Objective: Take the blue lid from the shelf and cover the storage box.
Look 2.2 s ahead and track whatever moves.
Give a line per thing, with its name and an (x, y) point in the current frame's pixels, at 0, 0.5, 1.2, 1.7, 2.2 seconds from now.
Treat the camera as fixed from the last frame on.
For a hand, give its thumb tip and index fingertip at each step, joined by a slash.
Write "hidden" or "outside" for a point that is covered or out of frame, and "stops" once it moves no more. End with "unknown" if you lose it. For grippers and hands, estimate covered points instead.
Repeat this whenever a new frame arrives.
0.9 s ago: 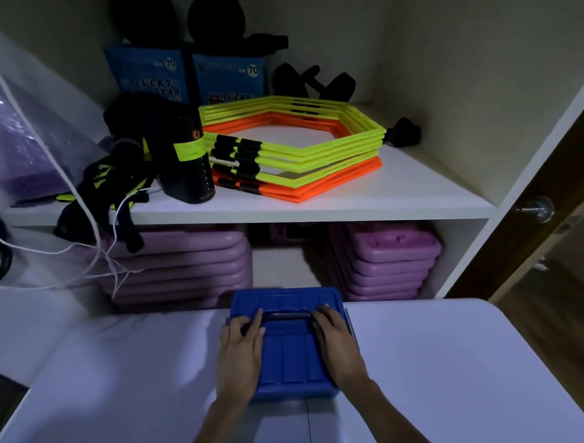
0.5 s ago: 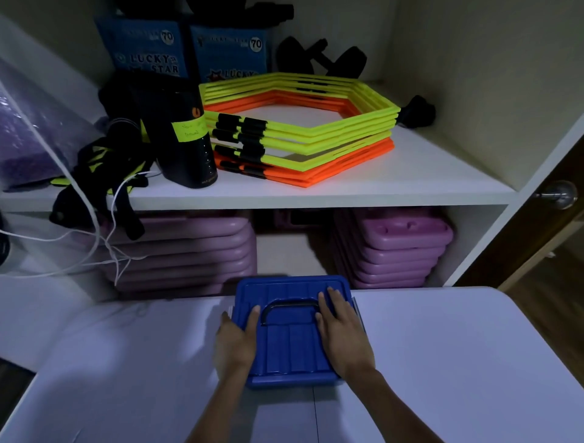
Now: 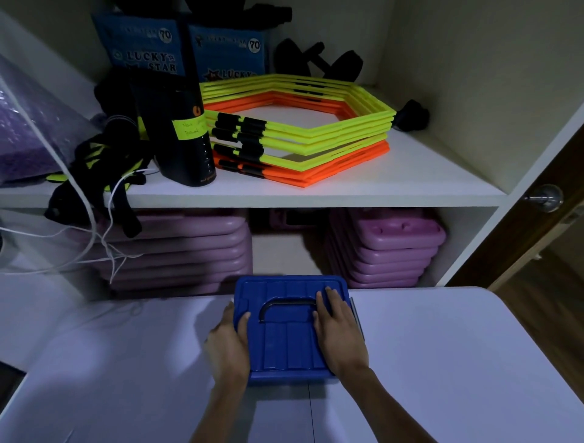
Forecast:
left hand: (242, 313)/(235, 304) (267, 318)/(253, 296) (282, 322)/(260, 292) stops
right hand: (321, 304)/(323, 306) (318, 308)/(323, 301) (327, 308)/(356, 291) (347, 307)/(344, 314) (319, 317)/(345, 311)

